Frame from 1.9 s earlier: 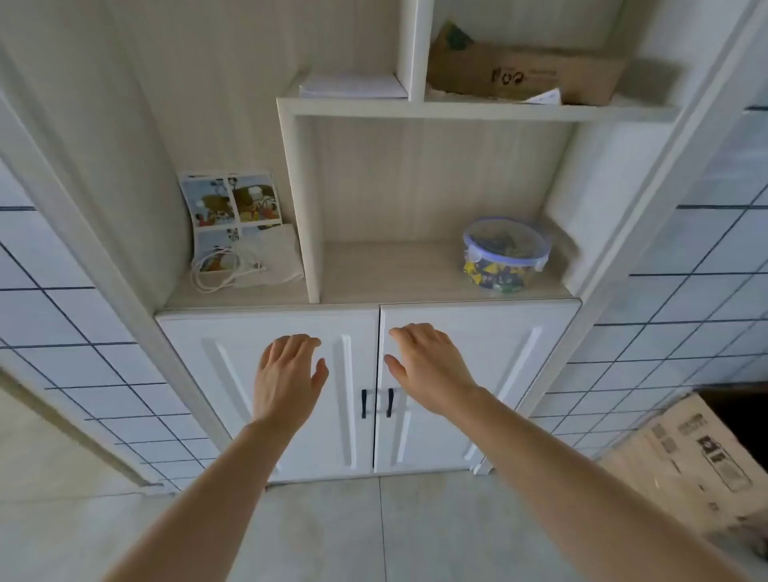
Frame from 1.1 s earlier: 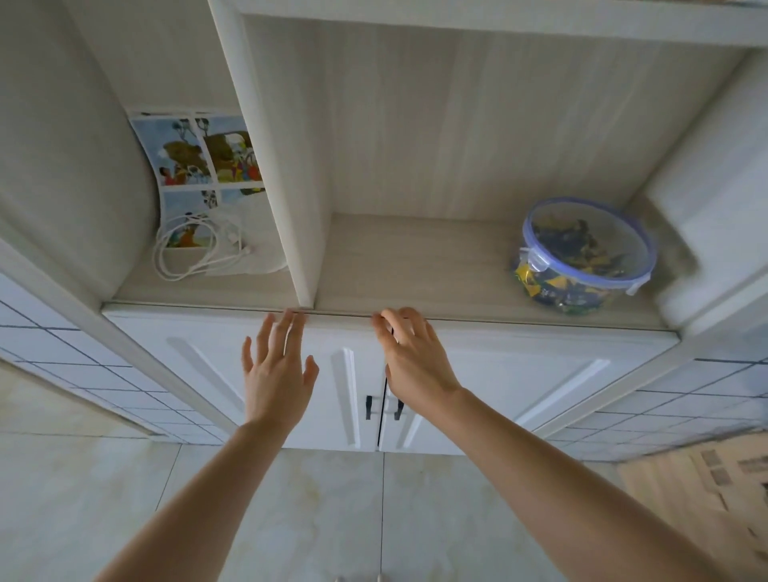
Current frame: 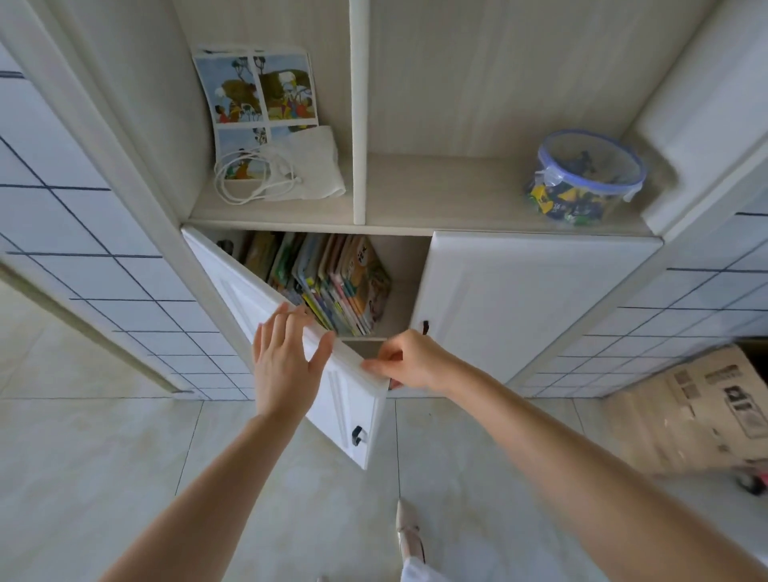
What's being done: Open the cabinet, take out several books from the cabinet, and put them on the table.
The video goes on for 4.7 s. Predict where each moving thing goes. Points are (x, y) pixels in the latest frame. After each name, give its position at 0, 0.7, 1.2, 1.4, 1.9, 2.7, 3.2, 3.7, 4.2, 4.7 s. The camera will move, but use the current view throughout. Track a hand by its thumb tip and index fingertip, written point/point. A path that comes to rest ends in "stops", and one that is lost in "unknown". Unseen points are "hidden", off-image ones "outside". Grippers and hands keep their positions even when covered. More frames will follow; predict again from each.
white cabinet door with black handle: (306, 360) (225, 391) (193, 403) (186, 402) (160, 404) (237, 351) stops
left hand: (328, 330)/(310, 323) (190, 390)/(174, 355) (117, 391)/(121, 379) (111, 391)/(119, 377) (99, 356)/(89, 349) (320, 310)/(315, 299) (350, 312)/(327, 297) (357, 312)/(340, 297) (372, 307)/(343, 290) (366, 313)/(343, 298)
right hand: (358, 363)/(376, 376) (129, 503)/(177, 480) (43, 516)/(114, 483) (43, 510)/(97, 491) (259, 398)/(270, 397) (349, 274)/(354, 284) (309, 259)/(337, 267) (339, 269)/(349, 270) (339, 265)/(353, 267) (341, 262)/(351, 267)

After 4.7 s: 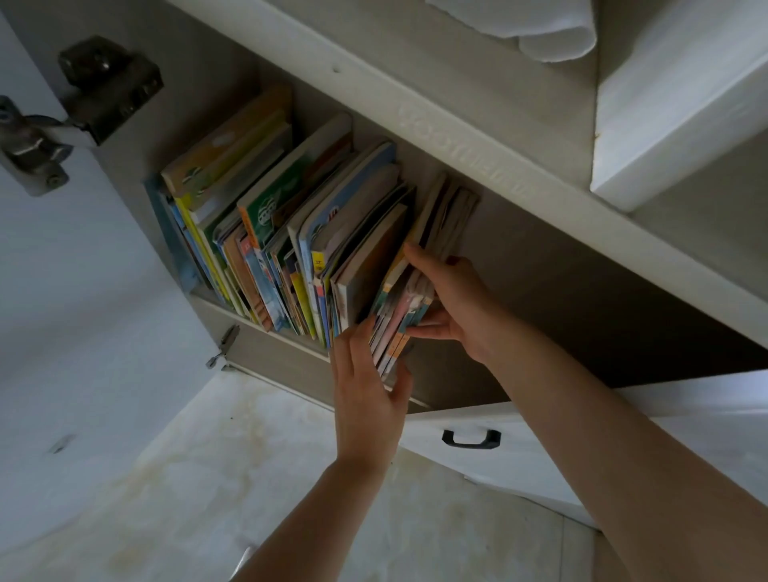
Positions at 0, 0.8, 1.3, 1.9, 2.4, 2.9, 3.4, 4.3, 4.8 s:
book stack with orange sixth-grade textbook: (419, 276) (440, 285) (403, 339) (372, 363) (336, 355) (311, 384) outside hidden hidden
left hand: (401, 363)/(371, 316) (430, 358)/(393, 308) (386, 409)/(352, 364) (341, 423)/(322, 383) (309, 405)/(292, 365) (270, 455)/(247, 379) outside unknown
right hand: (404, 247)/(414, 261) (437, 280)/(432, 272) (372, 372)/(395, 331) (419, 345)/(409, 340) (380, 372)/(391, 323) (369, 418)/(381, 354) outside/(378, 539) unknown

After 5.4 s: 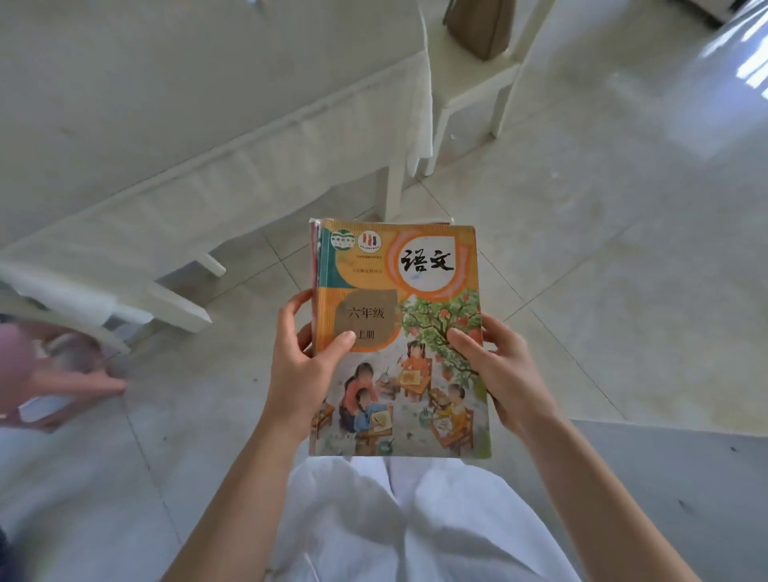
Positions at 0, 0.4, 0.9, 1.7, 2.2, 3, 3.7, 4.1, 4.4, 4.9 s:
book stack with orange sixth-grade textbook: (398, 338) (328, 218) (254, 123) (92, 38) (100, 57) (131, 79) (80, 32) (107, 58) (105, 56) (97, 49)
left hand: (353, 333)/(322, 293) (291, 226)/(254, 204) (222, 141)/(177, 129) (71, 70)/(47, 54) (97, 104)/(74, 91) (115, 115)/(96, 109) (77, 69)/(44, 65) (93, 71)/(77, 84) (91, 68)/(76, 82) (81, 74)/(70, 69)
right hand: (449, 331)/(452, 322) (370, 206)/(373, 202) (288, 109)/(291, 109) (137, 50)/(148, 34) (136, 64)/(147, 49) (175, 91)/(180, 80) (122, 31)/(127, 18) (145, 57)/(158, 59) (142, 55)/(158, 59) (140, 52)/(148, 46)

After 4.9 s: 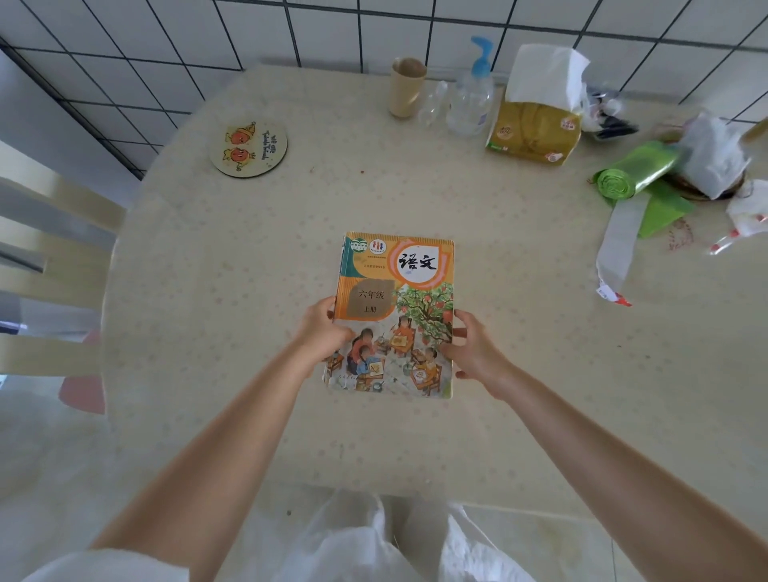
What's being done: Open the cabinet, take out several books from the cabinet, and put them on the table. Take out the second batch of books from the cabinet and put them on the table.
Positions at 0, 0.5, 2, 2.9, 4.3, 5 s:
left hand: (355, 331)/(350, 298) (379, 362)/(381, 340) outside unknown
right hand: (435, 339)/(448, 312) (462, 394)/(465, 364) outside unknown

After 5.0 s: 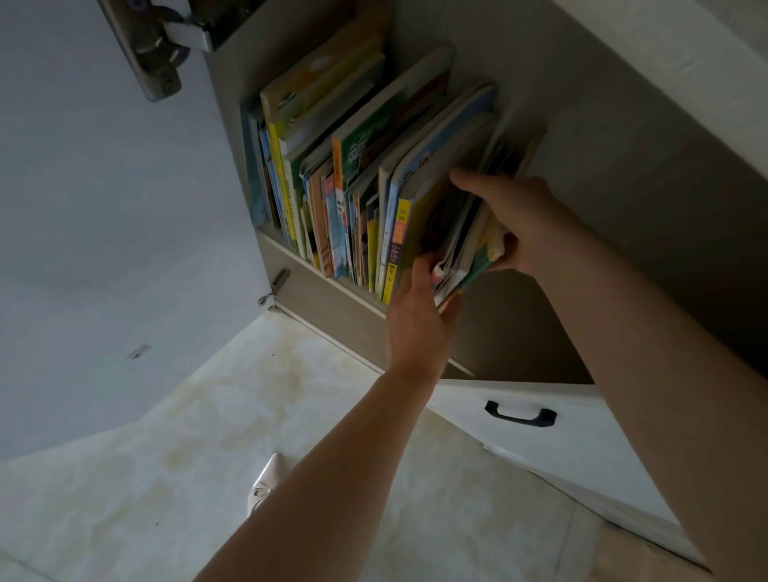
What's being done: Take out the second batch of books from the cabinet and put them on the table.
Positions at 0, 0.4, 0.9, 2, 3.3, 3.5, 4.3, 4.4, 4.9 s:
book stack with orange fifth-grade textbook: (478, 218) (455, 206) (478, 216) (418, 313) (266, 395) (198, 542) hidden hidden hidden
left hand: (461, 289)/(435, 259) (450, 284)/(414, 244) (465, 282)/(428, 240) (368, 352)/(352, 312) (208, 495)/(184, 410) outside unknown
right hand: (444, 177)/(484, 194) (412, 175)/(449, 192) (471, 216)/(463, 223) (428, 322)/(452, 276) (364, 458)/(382, 371) outside/(323, 519) unknown

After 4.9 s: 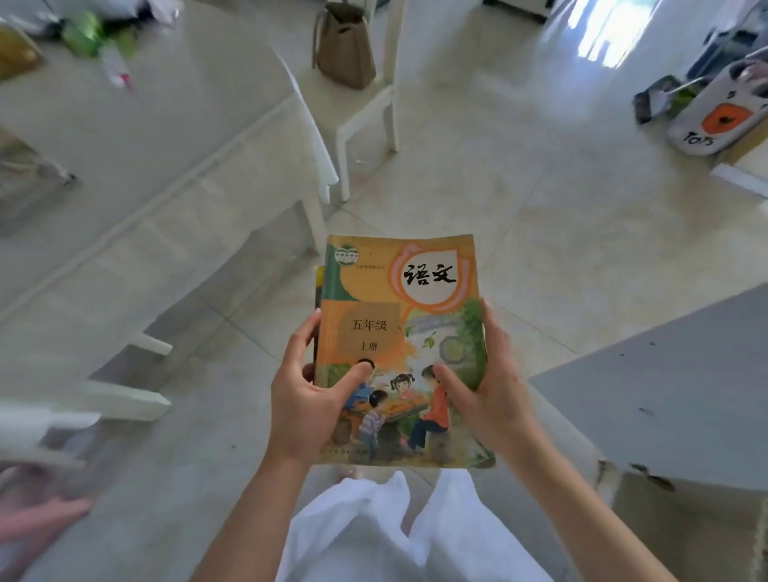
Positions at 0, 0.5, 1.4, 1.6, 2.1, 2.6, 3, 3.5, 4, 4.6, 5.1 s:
book stack with orange fifth-grade textbook: (402, 350) (192, 303) (89, 161) (57, 138) (38, 97) (65, 94) (84, 104) (91, 108) (19, 116) outside outside
left hand: (371, 364)/(326, 311) (164, 326)/(103, 304) (70, 182)/(21, 179) (35, 154)/outside (11, 103)/outside (57, 131)/(25, 117) (50, 111)/(46, 118) (59, 112)/(37, 95) (4, 141)/outside outside outside
right hand: (434, 365)/(476, 298) (232, 301)/(242, 233) (120, 151)/(105, 109) (90, 125)/(77, 92) (68, 90)/(75, 96) (97, 93)/(88, 81) (125, 108)/(120, 100) (143, 112)/(126, 112) (78, 113)/(62, 103) outside outside

